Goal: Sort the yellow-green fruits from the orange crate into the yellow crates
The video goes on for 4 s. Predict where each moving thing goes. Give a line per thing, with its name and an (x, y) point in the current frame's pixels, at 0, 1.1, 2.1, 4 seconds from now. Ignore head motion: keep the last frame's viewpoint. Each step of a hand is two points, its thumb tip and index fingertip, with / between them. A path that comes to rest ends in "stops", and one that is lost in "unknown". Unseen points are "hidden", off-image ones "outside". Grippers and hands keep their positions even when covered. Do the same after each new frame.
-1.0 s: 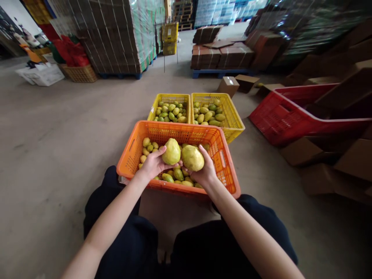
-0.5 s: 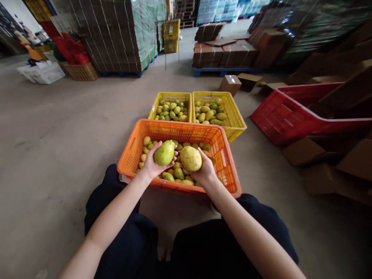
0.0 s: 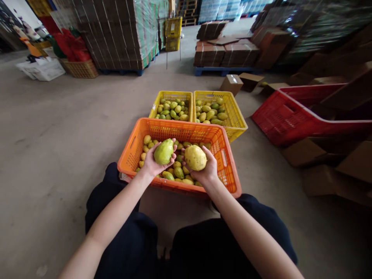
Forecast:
green pear-shaped fruit: (164, 152) (171, 105) hidden hidden
large yellow speckled fruit: (195, 158) (218, 152) (223, 117) hidden
left hand: (162, 143)/(174, 138) (156, 92)/(157, 94) (141, 141)/(145, 140) (144, 138)/(150, 142)
right hand: (200, 146)/(190, 146) (226, 144)/(221, 139) (237, 113)/(226, 113) (191, 138)/(185, 143)

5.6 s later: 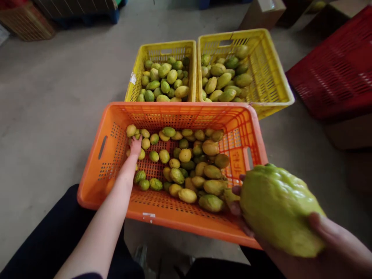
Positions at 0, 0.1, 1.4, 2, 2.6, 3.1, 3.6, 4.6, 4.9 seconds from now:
large bumpy yellow-green fruit: (280, 209) (277, 206) (150, 236) (155, 241) (163, 217) (177, 203) (169, 202) (167, 200) (166, 204)
small yellow fruit: hidden hidden (111, 206) (96, 264) (117, 192) (132, 185) (132, 183) (129, 184) (126, 185)
left hand: (143, 140)/(145, 137) (146, 140)/(145, 139) (99, 182)/(111, 186) (76, 240)/(116, 248) (107, 177)/(118, 177) (122, 175)/(137, 171) (122, 173)/(135, 171) (118, 174)/(132, 169) (115, 173)/(125, 170)
right hand: (288, 206)/(265, 175) (278, 200)/(255, 171) (125, 264)/(154, 212) (131, 248)/(147, 218) (159, 206)/(155, 192) (178, 183)/(168, 191) (173, 186)/(165, 190) (163, 187)/(169, 186) (155, 203)/(175, 180)

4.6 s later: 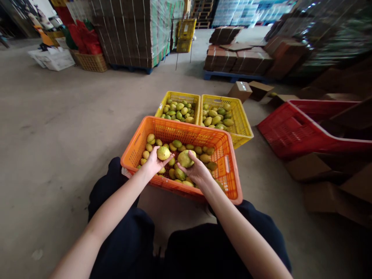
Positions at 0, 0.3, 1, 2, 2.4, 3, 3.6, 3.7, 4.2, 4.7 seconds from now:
large bumpy yellow-green fruit: (186, 159) (186, 158) (189, 151) (189, 153) (185, 155) (189, 159) (190, 158) (189, 158) (192, 159) (189, 157)
small yellow fruit: (163, 153) (164, 152) (170, 146) (172, 145) (166, 146) (162, 148) (163, 149) (161, 149) (158, 147) (162, 149)
left hand: (160, 146)/(166, 146) (161, 144)/(165, 144) (178, 150)/(172, 137) (168, 141)/(168, 139) (162, 137)/(165, 137) (159, 141)/(165, 136) (157, 141)/(165, 139) (155, 139)/(166, 140) (153, 139)/(165, 140) (158, 144)/(166, 143)
right hand: (186, 151)/(188, 152) (184, 152)/(191, 151) (180, 158)/(197, 147) (181, 162)/(194, 147) (186, 154)/(185, 149) (193, 146)/(185, 150) (195, 146)/(187, 149) (193, 147)/(186, 150) (197, 147)/(189, 148) (193, 152)/(186, 148)

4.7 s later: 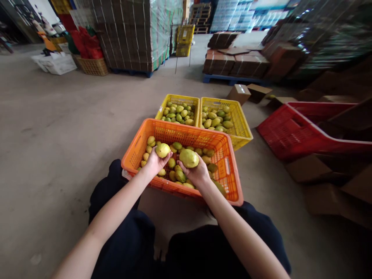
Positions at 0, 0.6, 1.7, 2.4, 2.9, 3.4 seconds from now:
large bumpy yellow-green fruit: (189, 158) (189, 155) (191, 151) (183, 162) (185, 164) (202, 155)
small yellow fruit: (163, 150) (167, 152) (172, 147) (168, 156) (171, 165) (176, 139)
left hand: (158, 146)/(167, 145) (165, 143)/(164, 143) (171, 145)/(170, 140) (163, 146)/(170, 147) (176, 162)/(173, 160) (180, 131)/(177, 131)
right hand: (193, 153)/(186, 150) (194, 148)/(187, 150) (195, 152)/(199, 143) (190, 151)/(182, 152) (185, 155)/(185, 158) (208, 146)/(209, 148)

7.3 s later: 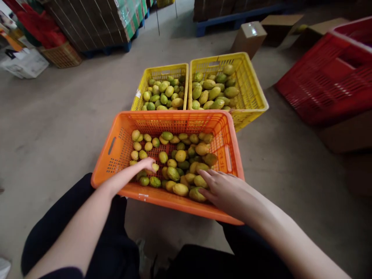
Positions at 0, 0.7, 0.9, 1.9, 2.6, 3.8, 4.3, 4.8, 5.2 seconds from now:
smooth light green oval fruit: (153, 167) (107, 169) (108, 166) (119, 171) (110, 182) (124, 170) (123, 171) (124, 173) (129, 171)
large wrinkled green fruit: hidden hidden (172, 172) (159, 178) (156, 170) (165, 176) (166, 176) (162, 174) (161, 176)
left hand: (160, 165)/(157, 162) (111, 153)/(117, 152) (112, 153)/(118, 152) (124, 155)/(132, 153) (137, 184)/(124, 158) (123, 158)/(140, 161) (122, 158)/(138, 161) (123, 158)/(137, 161) (127, 159)/(140, 157)
right hand: (198, 188)/(195, 178) (184, 184)/(183, 181) (170, 172)/(172, 167) (154, 184)/(162, 161) (147, 179)/(161, 159) (167, 161)/(154, 172) (168, 161)/(156, 172) (164, 163)/(154, 169) (161, 165)/(153, 172)

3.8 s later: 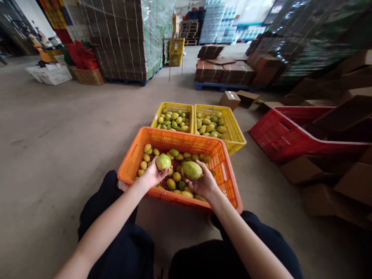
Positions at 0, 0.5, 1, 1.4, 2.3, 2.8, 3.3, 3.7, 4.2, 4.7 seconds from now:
smooth light green oval fruit: (163, 163) (163, 163) (166, 163) (167, 164) (176, 162) (174, 161) (168, 158) (168, 161) stops
large wrinkled green fruit: (192, 170) (193, 170) (189, 170) (189, 170) (191, 163) (192, 163) (185, 161) (185, 165) (190, 164) (192, 167)
left hand: (158, 156)/(169, 161) (157, 157)/(167, 161) (160, 156)/(169, 159) (162, 157)/(168, 159) (180, 168)/(175, 153) (176, 163)/(173, 152) (162, 150)/(167, 150) (174, 159)/(172, 156) (169, 158)/(174, 156) (162, 151)/(174, 156)
right hand: (194, 161)/(185, 167) (194, 161)/(186, 167) (191, 162)/(183, 166) (189, 163)/(183, 167) (183, 171)/(195, 157) (184, 172)/(195, 156) (187, 164)/(188, 157) (182, 164)/(182, 159) (189, 160)/(186, 157) (195, 159)/(188, 158)

